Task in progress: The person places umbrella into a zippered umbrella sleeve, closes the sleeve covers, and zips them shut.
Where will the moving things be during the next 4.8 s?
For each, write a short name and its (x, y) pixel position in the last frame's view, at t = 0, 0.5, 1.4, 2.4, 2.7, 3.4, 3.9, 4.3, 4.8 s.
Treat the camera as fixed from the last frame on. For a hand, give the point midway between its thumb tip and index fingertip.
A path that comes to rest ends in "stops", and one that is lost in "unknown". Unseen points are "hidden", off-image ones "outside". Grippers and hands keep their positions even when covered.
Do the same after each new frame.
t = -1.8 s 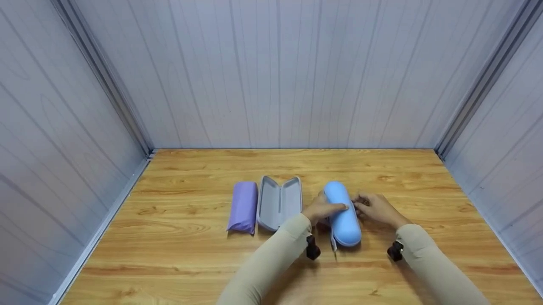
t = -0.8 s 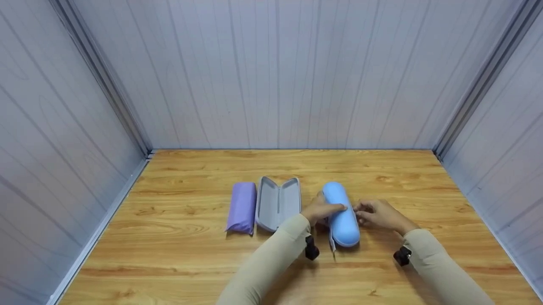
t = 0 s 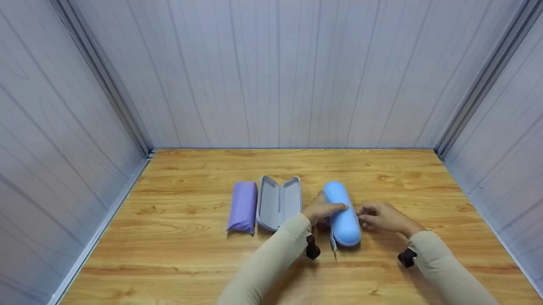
right hand: (356, 217) (357, 220) (361, 228) (359, 231) (359, 225) (360, 224) (362, 229) (363, 232) (361, 237)

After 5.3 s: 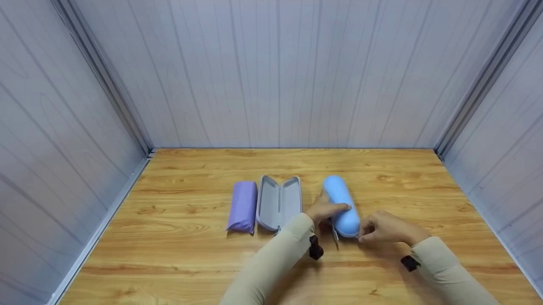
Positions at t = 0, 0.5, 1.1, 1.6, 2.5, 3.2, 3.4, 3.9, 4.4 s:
left hand: (335, 194) (335, 195) (334, 194) (335, 194) (338, 196) (346, 219) (352, 228) (351, 235) (350, 233)
right hand: (358, 240) (353, 242) (358, 230) (352, 201) (344, 192) stops

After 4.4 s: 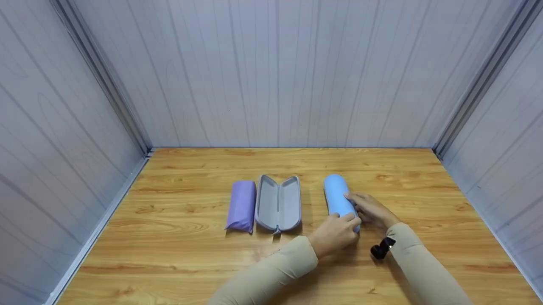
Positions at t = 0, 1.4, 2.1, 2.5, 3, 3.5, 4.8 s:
left hand: (349, 232) (342, 238) (344, 235) (341, 234) (337, 233) (327, 223) (325, 218)

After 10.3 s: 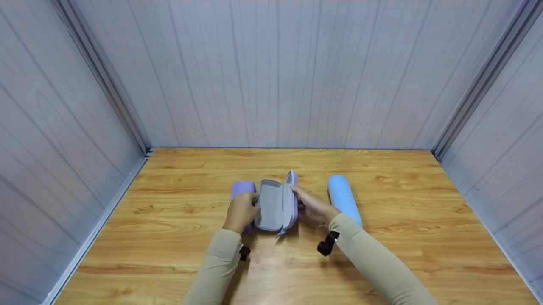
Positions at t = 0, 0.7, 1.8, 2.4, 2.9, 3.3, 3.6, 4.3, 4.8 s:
folded purple umbrella: (242, 207) (242, 207) (243, 206) (240, 201) (252, 195) (265, 199) (269, 201) stops
left hand: (254, 204) (237, 195) (238, 204) (231, 196) (242, 191) (257, 195) (261, 196) (264, 204) (263, 199)

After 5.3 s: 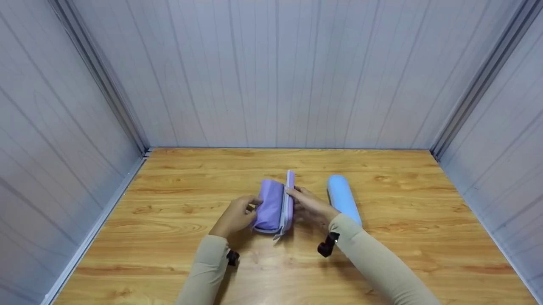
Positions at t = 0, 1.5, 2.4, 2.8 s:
folded purple umbrella: (269, 205) (259, 216) hidden hidden
left hand: (256, 206) (258, 215) (264, 214) (260, 195)
right hand: (286, 187) (278, 194) (272, 198) (272, 199)

